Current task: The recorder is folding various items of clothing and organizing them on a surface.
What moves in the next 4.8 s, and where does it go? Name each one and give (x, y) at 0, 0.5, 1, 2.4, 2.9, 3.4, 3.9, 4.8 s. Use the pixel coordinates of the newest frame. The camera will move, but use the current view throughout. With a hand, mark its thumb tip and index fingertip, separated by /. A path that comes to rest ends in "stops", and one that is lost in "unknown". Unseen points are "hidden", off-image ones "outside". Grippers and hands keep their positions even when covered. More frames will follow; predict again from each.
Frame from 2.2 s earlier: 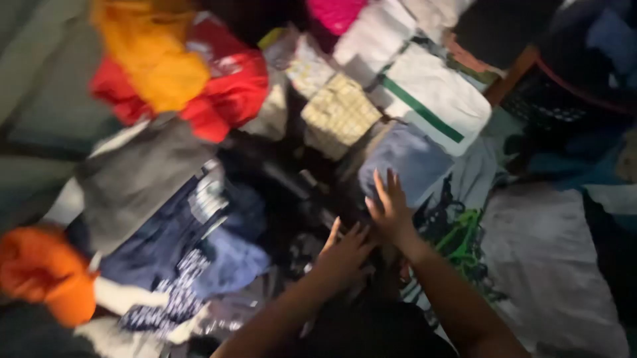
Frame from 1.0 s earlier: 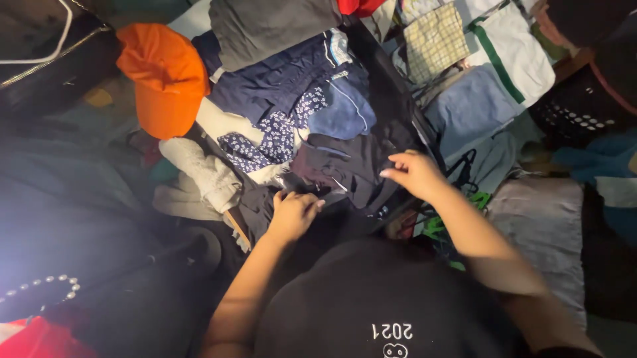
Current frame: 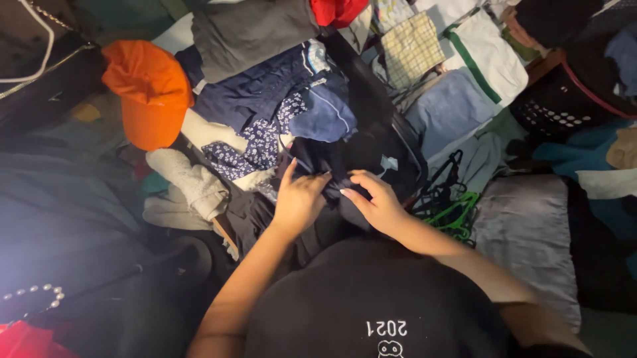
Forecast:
dark navy shorts: (328, 174) (315, 173) (317, 156) (343, 169) (355, 156) (355, 169) (357, 169) (348, 145)
left hand: (321, 196)/(327, 175) (268, 145)/(304, 141) (191, 119)/(223, 99) (284, 163)/(294, 139) (218, 165)/(238, 159) (221, 161)/(243, 161) (210, 131)/(210, 141) (242, 70)/(250, 90)
right hand: (346, 192)/(352, 181) (338, 190)/(357, 133) (380, 139)/(384, 132) (382, 132)/(385, 118) (482, 90)/(478, 91) (486, 84)/(487, 83) (511, 109)/(488, 104) (451, 65)/(428, 66)

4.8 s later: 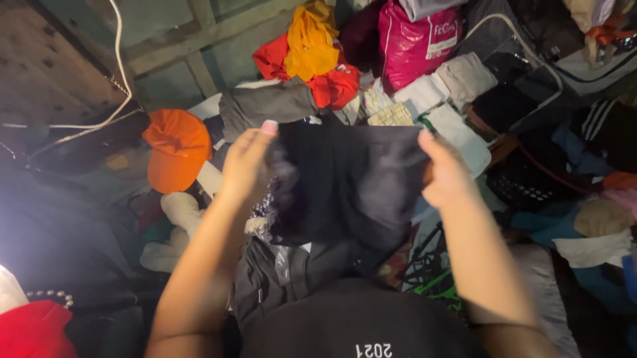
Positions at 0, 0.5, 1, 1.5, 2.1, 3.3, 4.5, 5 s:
dark navy shorts: (346, 189) (356, 160) (356, 211) (355, 204) (374, 192) (351, 228) (342, 227) (361, 242)
left hand: (270, 128)/(274, 143) (364, 185)/(361, 170) (338, 185)/(336, 172) (330, 192)/(322, 157) (313, 195)/(309, 177) (340, 230)/(327, 208) (324, 238)/(315, 244) (343, 225)/(348, 223)
right hand: (424, 133)/(409, 135) (365, 173)/(374, 153) (389, 184)/(382, 161) (414, 182)/(414, 155) (438, 156)/(424, 137) (383, 216)/(383, 205) (369, 229)/(366, 230) (395, 242)/(354, 259)

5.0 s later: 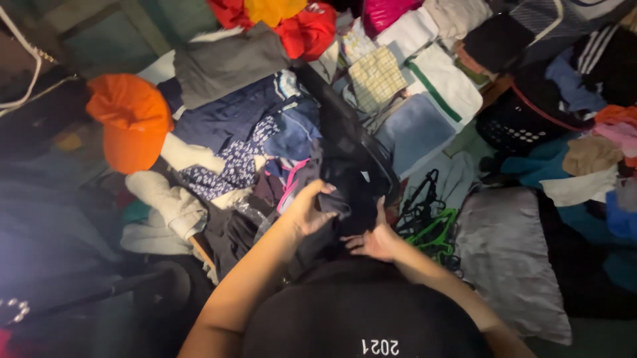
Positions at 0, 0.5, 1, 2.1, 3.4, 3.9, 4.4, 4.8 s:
dark navy shorts: (348, 204) (398, 174) (437, 114) (409, 98) (421, 104) stops
black shorts with white tag: hidden (308, 204) (308, 204) (308, 204) (331, 185) (339, 169) (322, 148) (306, 153)
left hand: (328, 187)/(333, 184) (381, 178)/(376, 172) (414, 124)/(399, 122) (396, 140)/(396, 112) (308, 190)/(302, 184) (341, 197)/(339, 179) (301, 141)/(303, 120) (291, 108)/(277, 100)
right hand: (383, 196)/(342, 218) (419, 164)/(406, 163) (454, 114)/(451, 97) (402, 139)/(397, 105) (349, 153)/(354, 145) (356, 150)/(359, 144) (335, 155)/(334, 112) (344, 117)/(358, 81)

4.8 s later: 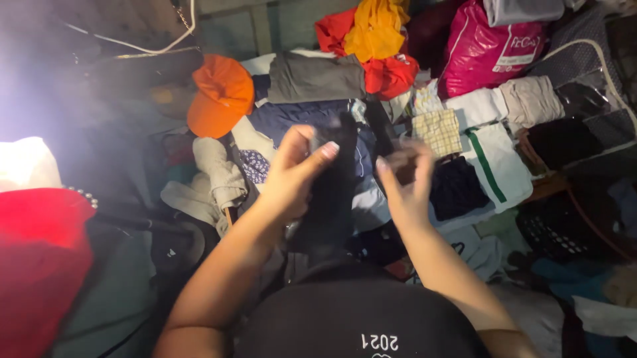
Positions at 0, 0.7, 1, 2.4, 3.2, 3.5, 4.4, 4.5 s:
black shorts with white tag: (328, 189) (365, 169) (359, 147) (340, 199) (337, 206) (338, 203) (433, 183) (439, 182)
left hand: (331, 149)/(322, 138) (267, 107)/(275, 109) (260, 81)/(272, 88) (332, 232)/(323, 210) (318, 195)/(298, 186) (328, 195)/(312, 181) (413, 169)/(406, 168) (421, 170)/(413, 167)
right hand: (374, 172)/(397, 147) (454, 138)/(447, 140) (463, 114)/(451, 112) (376, 240)/(375, 229) (356, 210)/(372, 223) (362, 207)/(367, 203) (460, 190)/(462, 182) (468, 187)/(470, 180)

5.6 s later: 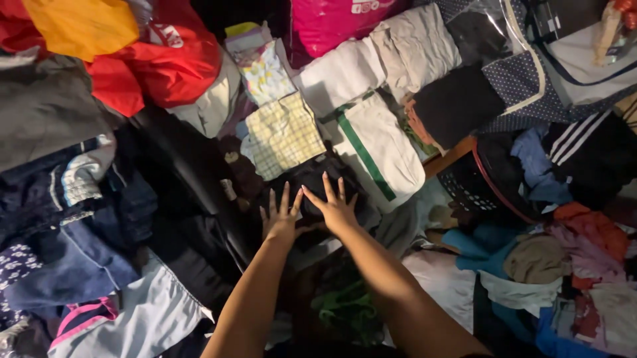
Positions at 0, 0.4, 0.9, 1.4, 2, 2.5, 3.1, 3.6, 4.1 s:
black shorts with white tag: (311, 197) (312, 193) (278, 215) stops
light blue shorts with black waistband and pink trim: (134, 318) (134, 318) (134, 318) (134, 318) (133, 307) outside outside outside outside
left hand: (310, 232)/(302, 189) (302, 257)/(291, 217) outside/(82, 339) outside/(32, 348) outside outside outside outside outside
right hand: (309, 226)/(302, 188) (314, 224)/(303, 187) (222, 287)/(224, 252) (148, 314)/(169, 269) (196, 277)/(225, 253) outside outside outside outside

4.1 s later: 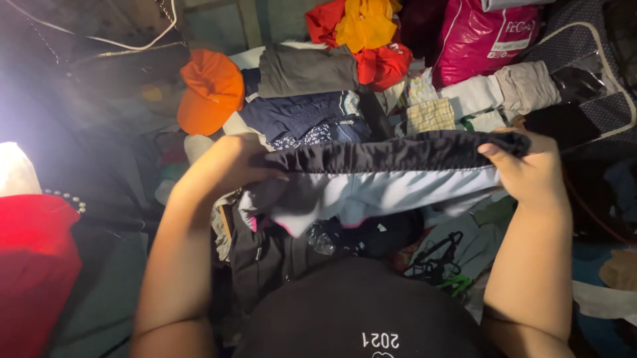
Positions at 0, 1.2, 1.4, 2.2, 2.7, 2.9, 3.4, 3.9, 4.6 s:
light blue shorts with black waistband and pink trim: (378, 181) (367, 195) (368, 165) (332, 202) (333, 197) (331, 195) (335, 201) (377, 189) (445, 178)
left hand: (281, 181)/(262, 156) (340, 170)/(341, 167) (325, 145)/(321, 150) (302, 234)/(292, 226) (301, 195)/(277, 184) (305, 192)/(282, 188) (302, 189)/(303, 180) (357, 183)/(352, 173) (427, 177)/(411, 176)
right hand: (483, 149)/(488, 148) (412, 183)/(411, 156) (422, 167)/(423, 146) (368, 236)/(365, 223) (361, 201)/(378, 189) (360, 208)/(377, 199) (370, 210)/(368, 196) (418, 202)/(412, 183) (470, 175)/(480, 160)

